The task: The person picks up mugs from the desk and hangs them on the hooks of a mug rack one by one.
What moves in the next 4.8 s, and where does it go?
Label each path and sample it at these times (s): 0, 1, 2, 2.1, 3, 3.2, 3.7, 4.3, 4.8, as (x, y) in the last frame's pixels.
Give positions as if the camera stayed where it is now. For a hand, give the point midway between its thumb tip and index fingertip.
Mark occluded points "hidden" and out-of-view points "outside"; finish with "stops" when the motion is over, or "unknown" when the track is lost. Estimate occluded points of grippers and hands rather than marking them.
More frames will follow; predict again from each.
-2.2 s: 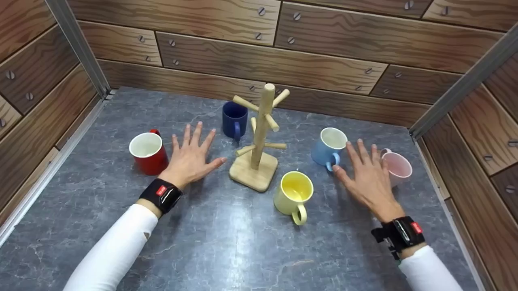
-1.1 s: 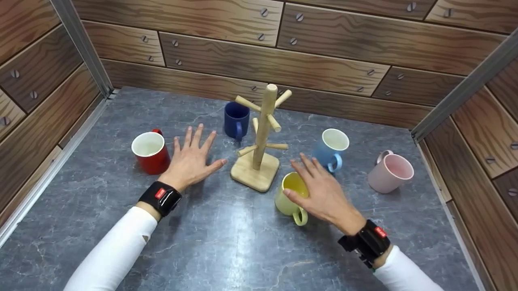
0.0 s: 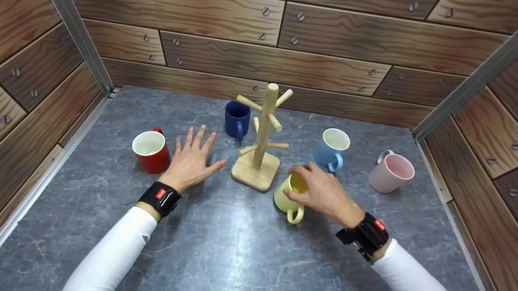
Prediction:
yellow mug: (290, 196) (278, 186) (256, 179) (253, 176) (246, 169) (248, 167) (249, 169) (247, 169) (245, 168)
right hand: (293, 185) (295, 172) (280, 171) (276, 171) (267, 173) (268, 171) (268, 173) (268, 171) (286, 172)

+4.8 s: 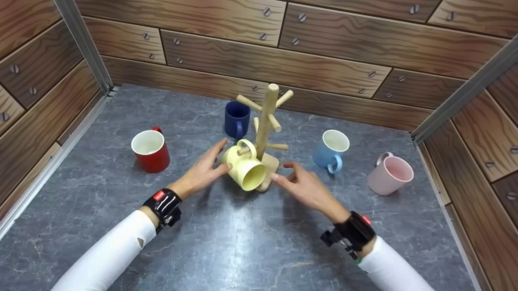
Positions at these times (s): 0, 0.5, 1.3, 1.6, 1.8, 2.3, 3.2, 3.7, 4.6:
pink mug: (391, 175) (391, 175) (391, 175) (391, 175) (391, 175) (391, 175) (386, 169) (360, 165) (316, 164)
left hand: (238, 155) (230, 150) (225, 149) (224, 150) (223, 151) (223, 151) (223, 149) (231, 144) (288, 165)
right hand: (285, 173) (323, 167) (384, 161) (387, 159) (388, 160) (387, 160) (394, 161) (369, 160) (327, 161)

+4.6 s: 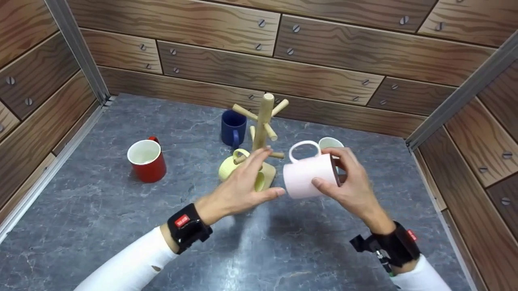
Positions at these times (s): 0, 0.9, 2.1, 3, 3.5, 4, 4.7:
pink mug: (310, 175) (293, 167) (274, 152) (273, 152) (271, 152) (277, 155) (277, 155)
wooden mug rack: (261, 141) (261, 141) (261, 141) (261, 141) (261, 141) (261, 141) (267, 116)
left hand: (284, 173) (288, 177) (271, 166) (271, 164) (264, 154) (284, 144) (287, 143)
right hand: (323, 169) (308, 164) (289, 147) (286, 143) (289, 143) (298, 119) (287, 110)

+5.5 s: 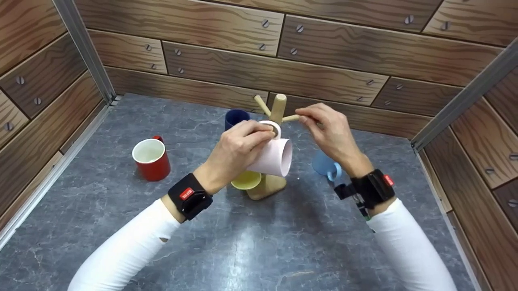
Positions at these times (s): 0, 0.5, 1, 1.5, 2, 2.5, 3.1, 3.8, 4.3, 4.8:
yellow mug: (246, 179) (245, 173) (245, 167) (243, 163) stops
pink mug: (272, 156) (268, 155) (265, 153) (262, 149) stops
light blue mug: (326, 166) (326, 166) (326, 166) (326, 166) (326, 166) (326, 166) (326, 166) (328, 162) (334, 170) (324, 182)
wooden mug rack: (274, 131) (279, 136) (281, 141) stops
left hand: (280, 142) (274, 138) (272, 133) (269, 129) (236, 123) (231, 141) (232, 146) (230, 151) (231, 156) (245, 175)
right hand: (305, 120) (310, 129) (312, 138) (321, 135) (336, 137) (324, 143) (319, 146) (328, 153) (341, 157) (333, 167)

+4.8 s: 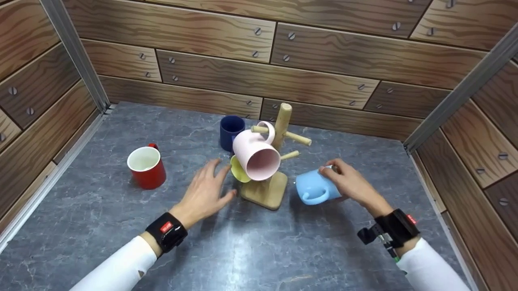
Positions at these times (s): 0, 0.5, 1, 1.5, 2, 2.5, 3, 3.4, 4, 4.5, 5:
light blue mug: (317, 186) (305, 190) (293, 196) (286, 200) (279, 199) (276, 194) (276, 192) (276, 191) (277, 190) (275, 190) (266, 192)
left hand: (241, 181) (261, 197) (276, 203) (281, 206) (275, 202) (270, 198) (270, 196) (270, 196) (271, 195) (270, 191) (262, 193)
right hand: (327, 171) (316, 175) (305, 180) (298, 184) (294, 185) (292, 182) (292, 178) (291, 177) (292, 176) (291, 177) (291, 181)

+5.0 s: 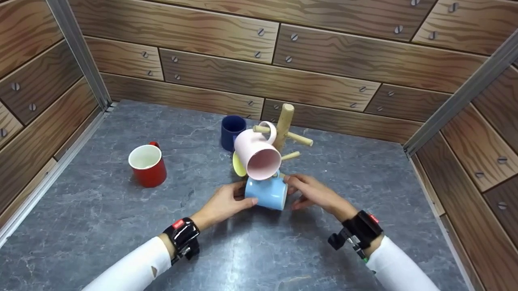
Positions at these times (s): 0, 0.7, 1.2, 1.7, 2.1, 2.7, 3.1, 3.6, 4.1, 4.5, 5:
yellow mug: (239, 164) (239, 164) (239, 164) (239, 164) (239, 164) (239, 164) (239, 164) (240, 168) (287, 163) (294, 167) (299, 172)
pink mug: (258, 154) (258, 154) (258, 154) (258, 154) (258, 154) (258, 154) (258, 154) (258, 155) (261, 150) (266, 146) (273, 142)
wooden mug rack: (279, 145) (279, 145) (279, 145) (279, 145) (278, 146) (278, 145) (278, 145) (279, 150) (283, 156) (285, 161) (287, 165)
left hand: (262, 193) (239, 153) (258, 131) (267, 134) (267, 134) (266, 134) (267, 134) (266, 131) (275, 125) (282, 123) (292, 121)
right hand: (292, 182) (323, 156) (327, 129) (305, 111) (293, 114) (292, 114) (292, 114) (295, 117) (303, 118) (307, 122) (311, 125)

